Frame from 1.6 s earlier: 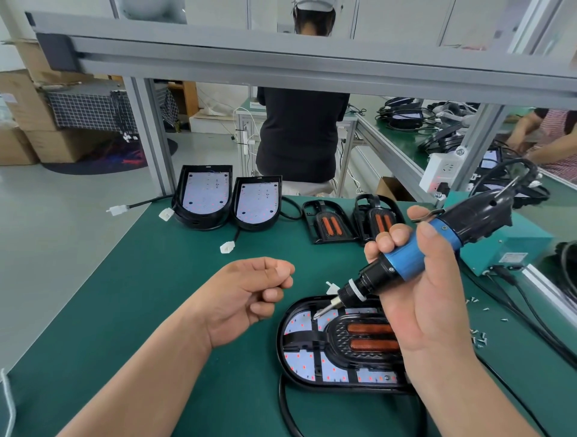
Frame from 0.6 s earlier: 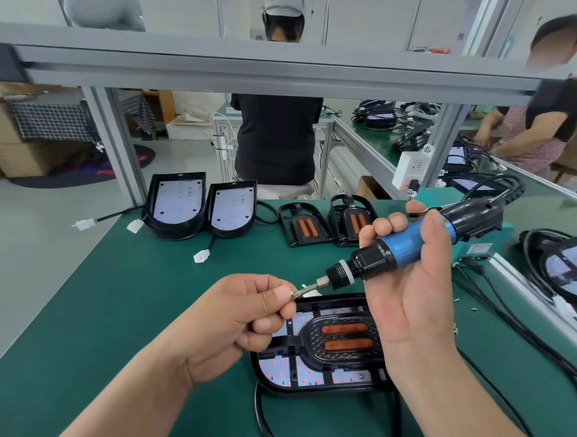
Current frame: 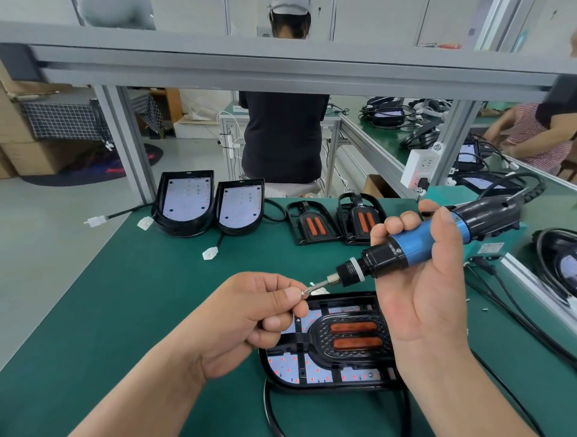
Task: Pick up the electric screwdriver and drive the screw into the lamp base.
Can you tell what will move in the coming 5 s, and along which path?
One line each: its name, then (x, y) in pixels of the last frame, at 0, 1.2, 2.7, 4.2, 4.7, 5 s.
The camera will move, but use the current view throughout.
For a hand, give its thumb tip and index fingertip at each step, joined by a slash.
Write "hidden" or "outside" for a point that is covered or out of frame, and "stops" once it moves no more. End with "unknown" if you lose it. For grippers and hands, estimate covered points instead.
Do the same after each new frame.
blue and black electric screwdriver: (420, 243) (421, 242) (415, 247) (371, 274) (358, 278) (356, 279)
small silver screw: (303, 294) (302, 289) (302, 289) (303, 372) (302, 378) (302, 378)
left hand: (298, 300)/(301, 304) (296, 292)/(301, 304) (294, 276)/(304, 281) (281, 308)/(286, 310) stops
right hand: (430, 211)/(420, 210) (429, 211)/(420, 207) (427, 215)/(412, 220) (337, 275)/(330, 249) (325, 285)/(318, 258) (320, 293)/(323, 277)

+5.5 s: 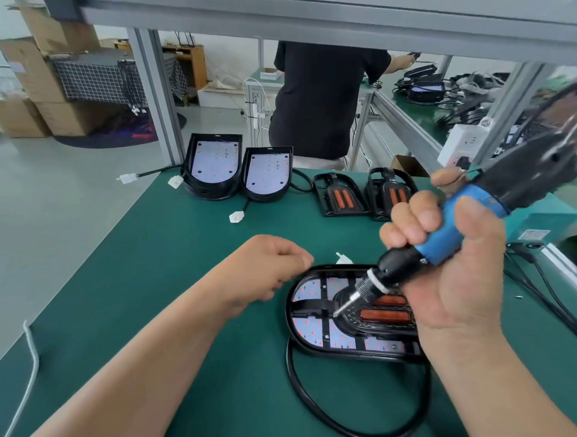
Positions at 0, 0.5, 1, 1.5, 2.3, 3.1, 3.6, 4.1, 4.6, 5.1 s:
blue and black electric screwdriver: (451, 230) (476, 223) (475, 222) (493, 220) (480, 222) (476, 224) (463, 221) (475, 223) (523, 215) (521, 228)
small silver screw: hidden hidden hidden (344, 266) (350, 274) (349, 276) (346, 274) (351, 264) (391, 250) (398, 276)
left hand: (305, 263)/(310, 268) (289, 232)/(293, 234) (318, 239)/(317, 250) (339, 278)/(349, 270) (345, 285)/(345, 273) (346, 288)/(348, 275) (346, 291)/(344, 276) (338, 266)/(350, 267) (316, 251)/(317, 261) (323, 275)/(324, 273)
right hand: (431, 198)/(428, 183) (477, 189)/(473, 183) (477, 190)/(474, 185) (500, 185)/(492, 180) (487, 186)/(479, 181) (481, 188)/(477, 184) (472, 182)/(459, 188) (501, 186)/(469, 198) (542, 179)/(522, 189) (529, 193)/(522, 199)

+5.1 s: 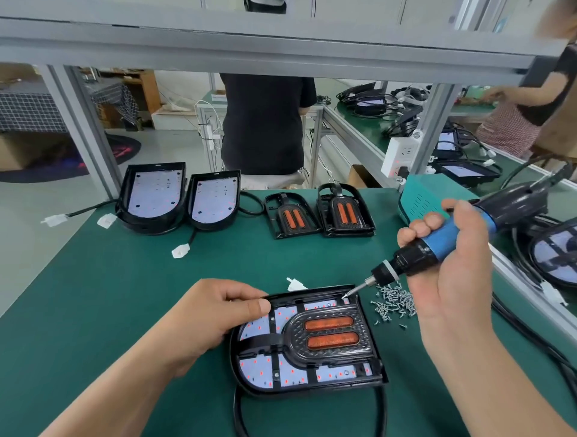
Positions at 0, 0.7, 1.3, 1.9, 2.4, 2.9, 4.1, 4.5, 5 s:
blue and black electric screwdriver: (447, 238) (437, 241) (425, 236) (450, 238) (436, 240) (431, 243) (458, 236) (445, 240) (441, 242)
small silver screw: (345, 296) (343, 300) (334, 303) (332, 294) (315, 307) (312, 309) (345, 293) (346, 298) (345, 302)
left hand: (270, 307)/(271, 304) (268, 303)/(271, 301) (273, 302)/(271, 305) (280, 290)/(280, 273) (314, 315)/(316, 311) (308, 315)/(313, 316) (271, 290)/(249, 316) (278, 295)/(271, 302) (277, 296)/(270, 307)
right hand: (449, 204)/(444, 210) (424, 209)/(429, 199) (390, 224)/(393, 206) (459, 203)/(448, 199) (445, 204)/(429, 205) (442, 208)/(427, 207) (463, 204)/(450, 209) (441, 206)/(442, 199) (430, 210)/(434, 200)

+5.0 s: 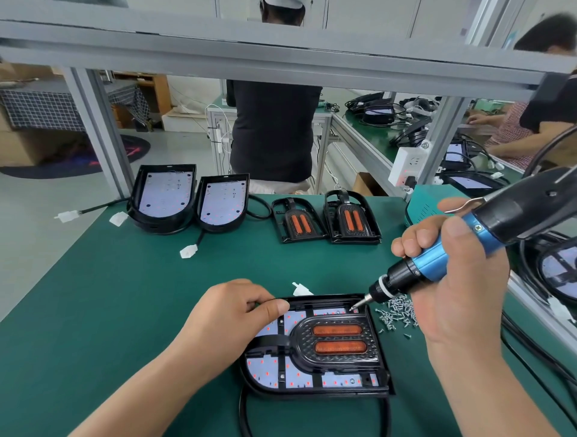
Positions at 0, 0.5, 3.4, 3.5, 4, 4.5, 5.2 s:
blue and black electric screwdriver: (449, 252) (433, 240) (454, 254) (451, 255) (455, 252) (478, 251) (476, 257)
small silver screw: hidden hidden (326, 321) (322, 317) (323, 317) (377, 358) (374, 362)
left hand: (284, 299)/(276, 310) (282, 299)/(270, 317) (323, 334)/(327, 321) (318, 329)/(322, 316) (315, 312)/(324, 306) (289, 306)/(283, 291) (272, 304)/(278, 297)
right hand: (438, 221)/(443, 211) (397, 234)/(410, 227) (483, 221)/(447, 217) (489, 223)/(445, 213) (487, 217)/(448, 218) (473, 219)/(453, 215) (455, 229)/(441, 220)

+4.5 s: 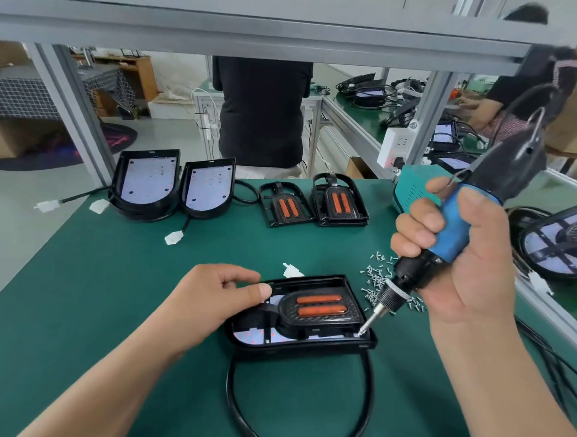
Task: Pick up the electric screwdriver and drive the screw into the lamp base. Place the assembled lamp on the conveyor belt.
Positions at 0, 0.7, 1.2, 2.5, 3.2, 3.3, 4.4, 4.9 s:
blue and black electric screwdriver: (457, 225) (454, 230) (449, 237) (503, 227) (492, 283) (493, 282) (493, 305) (497, 305)
black lamp assembly with orange-striped cover: (299, 315) (301, 318) (301, 321) (300, 323) (298, 322) (299, 323) (299, 324) (296, 328)
small silver screw: (359, 334) (353, 338) (352, 346) hidden hidden hidden hidden hidden
left hand: (272, 287)/(267, 273) (257, 286)/(263, 279) (258, 286)/(266, 283) (264, 283)/(263, 284) (263, 284)/(250, 299) (264, 285)/(251, 300) (263, 290)/(250, 305) (262, 291)/(236, 308)
right hand: (453, 193)/(434, 189) (433, 203)/(420, 194) (438, 219)/(406, 209) (505, 191)/(482, 203) (468, 282)/(499, 300) (470, 282)/(503, 301) (481, 328)/(478, 314) (406, 336)/(399, 322)

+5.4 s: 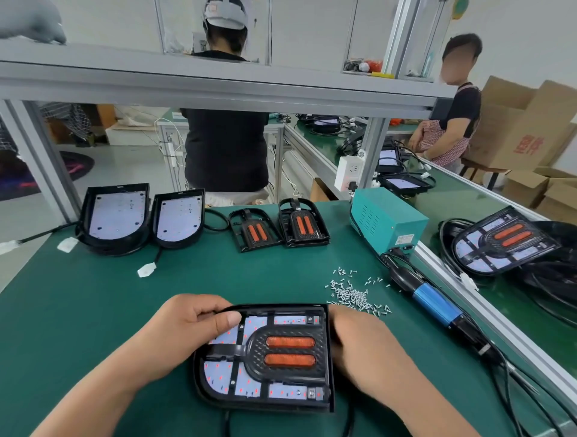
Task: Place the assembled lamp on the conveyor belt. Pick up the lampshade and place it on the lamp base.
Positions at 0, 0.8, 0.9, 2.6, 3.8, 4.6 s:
black lamp assembly with orange-striped cover: (265, 356) (311, 327) (357, 289) (497, 231) hidden hidden
black lamp base with white LED panel: (179, 218) (179, 218) (179, 218) (179, 218) (212, 216) (228, 324)
left hand: (237, 316)/(235, 322) (220, 288)/(233, 293) (212, 299)/(226, 306) unknown
right hand: (324, 331)/(318, 327) (375, 298)/(354, 285) (426, 274)/(404, 257) unknown

